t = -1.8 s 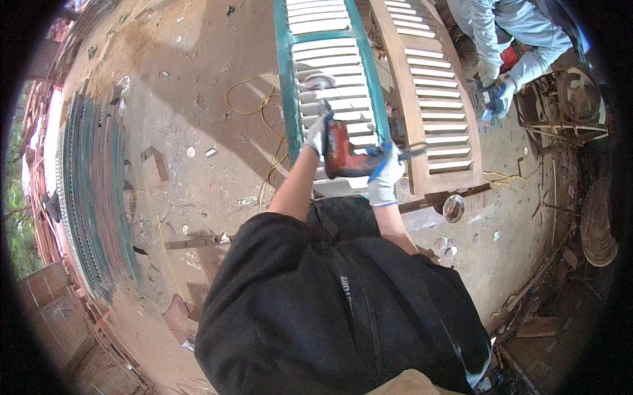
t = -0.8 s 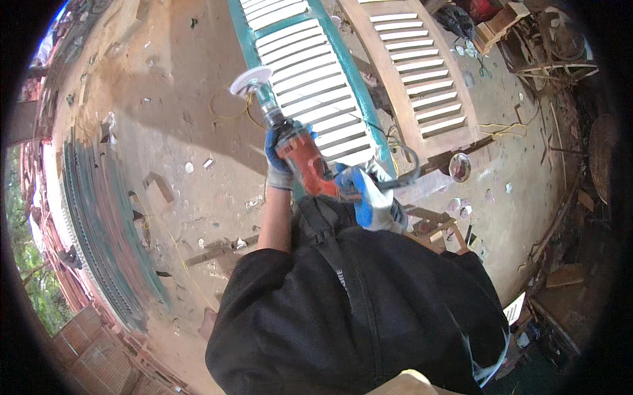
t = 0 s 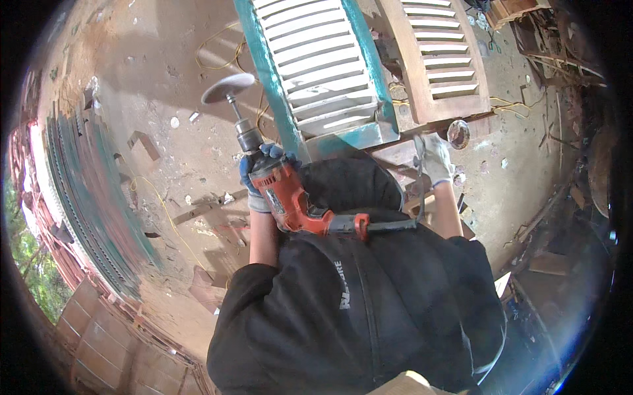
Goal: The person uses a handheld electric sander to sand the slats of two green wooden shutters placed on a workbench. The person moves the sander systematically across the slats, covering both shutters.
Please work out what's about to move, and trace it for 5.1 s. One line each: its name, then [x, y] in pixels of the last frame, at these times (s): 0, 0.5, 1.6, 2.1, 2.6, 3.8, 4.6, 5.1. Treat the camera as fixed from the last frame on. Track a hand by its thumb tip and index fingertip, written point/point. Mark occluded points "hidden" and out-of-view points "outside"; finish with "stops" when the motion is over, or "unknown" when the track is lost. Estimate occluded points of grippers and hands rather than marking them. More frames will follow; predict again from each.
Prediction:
red electric drill with sanding disc: [282, 195] [235, 223] [267, 114] [341, 5] [301, 19] [282, 21] [303, 12] [334, 9]
left hand: [241, 158]/[260, 152] [194, 218]/[204, 205] [206, 88]/[228, 75] outside outside outside outside outside
right hand: [413, 143]/[417, 133] [279, 191]/[280, 186] [392, 103]/[376, 83] [424, 10]/[421, 13] [369, 6]/[364, 11] [342, 8]/[341, 10] outside/[364, 1] [399, 13]/[400, 19]

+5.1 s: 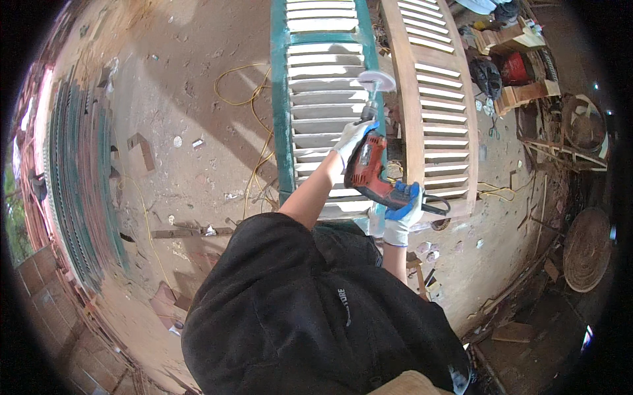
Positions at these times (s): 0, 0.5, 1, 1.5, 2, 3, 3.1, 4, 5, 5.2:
red electric drill with sanding disc: [367, 163] [362, 164] [343, 175] [312, 174] [307, 169] [308, 161] [312, 160] [289, 152] [321, 147] [329, 141]
left hand: [374, 122]/[377, 131] [367, 125]/[370, 131] [344, 133]/[345, 142] [317, 133]/[320, 137] [308, 127]/[313, 131] [304, 116]/[307, 124] [308, 116]/[311, 124] [295, 113]/[300, 120] [307, 104]/[314, 107] [321, 99]/[325, 107]
right hand: [416, 185]/[415, 190] [413, 183]/[413, 185] [395, 188]/[394, 192] [366, 188]/[364, 189] [357, 180]/[365, 180] [359, 164]/[359, 166] [364, 164]/[363, 167] [331, 162]/[332, 164] [377, 142]/[378, 144] [384, 146]/[385, 147]

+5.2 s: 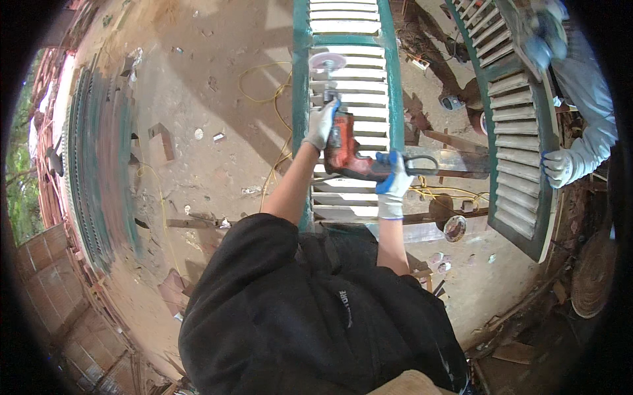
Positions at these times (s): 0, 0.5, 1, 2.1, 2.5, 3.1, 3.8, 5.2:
red electric drill with sanding disc: [340, 144] [357, 140] [378, 149] [406, 162] [402, 161] [384, 163] [375, 156] [285, 134]
left hand: [335, 102]/[339, 109] [345, 98]/[351, 100] [371, 106]/[374, 115] [395, 119]/[402, 127] [397, 117]/[400, 127] [380, 121]/[381, 126] [371, 114]/[381, 122] [295, 95]/[296, 102]
right hand: [395, 152]/[396, 153] [410, 144]/[411, 145] [433, 153]/[434, 156] [458, 160]/[458, 163] [454, 169]/[453, 173] [436, 174]/[434, 175] [431, 159]/[430, 162] [337, 145]/[335, 147]

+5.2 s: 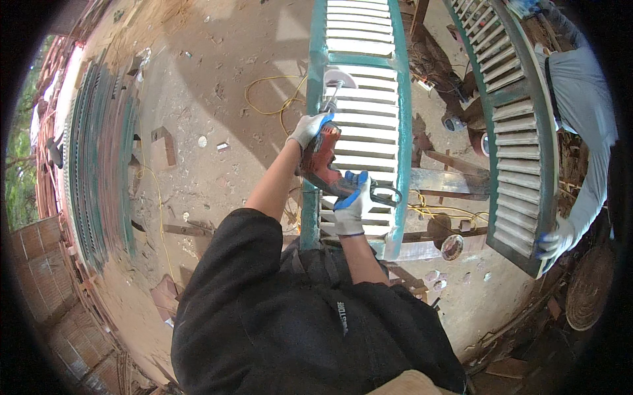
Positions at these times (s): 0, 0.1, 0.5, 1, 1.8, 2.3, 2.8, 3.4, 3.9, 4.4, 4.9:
red electric drill with sanding disc: [319, 155] [325, 155] [336, 143] [383, 144] [387, 144] [429, 154] [392, 157] [350, 164] [361, 175] [380, 177] [388, 149]
left hand: [330, 117]/[329, 123] [331, 117]/[333, 123] [327, 102]/[334, 103] [385, 107]/[383, 116] [377, 109]/[382, 114] [427, 113]/[428, 123] [381, 118]/[385, 123] [332, 126]/[340, 131] [356, 136]/[360, 138] [373, 137]/[379, 139] [388, 110]/[389, 120]
right hand: [372, 172]/[369, 174] [375, 171]/[374, 173] [394, 142]/[395, 143] [432, 161]/[431, 163] [439, 143]/[439, 145] [474, 166]/[475, 171] [442, 161]/[442, 163] [405, 159]/[405, 161] [414, 186]/[413, 189] [435, 183]/[434, 185] [442, 161]/[441, 164]

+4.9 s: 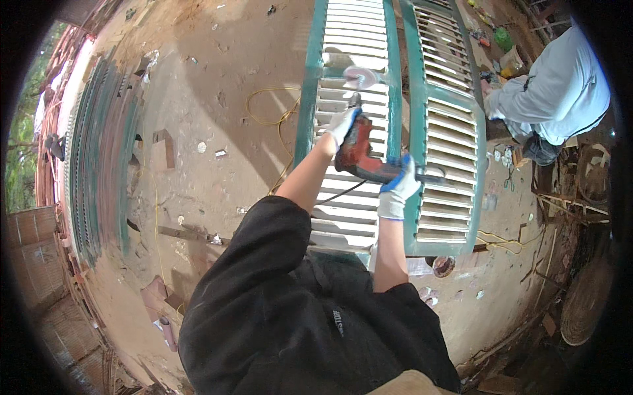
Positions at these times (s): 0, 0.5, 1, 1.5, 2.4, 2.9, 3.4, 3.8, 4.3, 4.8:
red electric drill with sanding disc: [354, 145] [378, 142] [345, 141] [348, 140] [335, 128] [348, 126] [380, 129] [361, 133] [330, 134] [323, 140]
left hand: [356, 109]/[359, 119] [380, 107]/[381, 116] [342, 106]/[349, 111] [342, 104]/[348, 110] [332, 99]/[335, 105] [340, 96]/[343, 106] [383, 97]/[378, 105] [353, 99]/[354, 110] [331, 97]/[330, 109] [325, 105]/[324, 115]
right hand: [407, 155]/[408, 158] [424, 153]/[424, 155] [393, 146]/[393, 147] [398, 137]/[399, 139] [384, 131]/[385, 134] [397, 129]/[398, 131] [421, 147]/[420, 149] [412, 134]/[412, 135] [377, 136]/[379, 137] [369, 142]/[369, 145]

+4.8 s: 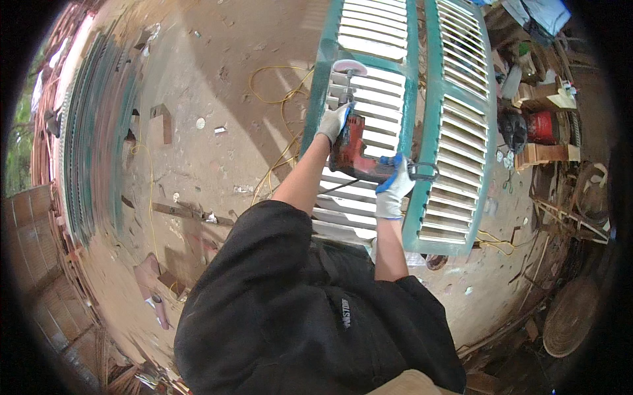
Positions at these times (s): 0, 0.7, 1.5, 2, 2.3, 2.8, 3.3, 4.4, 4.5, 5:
red electric drill with sanding disc: [348, 145] [363, 192] [251, 329] outside outside outside [450, 376] [460, 322] stops
left hand: [350, 105]/[346, 115] [349, 139]/[358, 143] [223, 317]/[234, 310] outside/[279, 393] outside [306, 389]/[321, 384] [448, 371]/[458, 364] [470, 306]/[468, 307] stops
right hand: [403, 157]/[402, 159] [412, 208]/[412, 211] [299, 331]/[299, 317] [350, 365]/[354, 358] [384, 352]/[386, 350] [425, 378]/[424, 375] [468, 382]/[472, 371] [477, 328]/[474, 330] stops

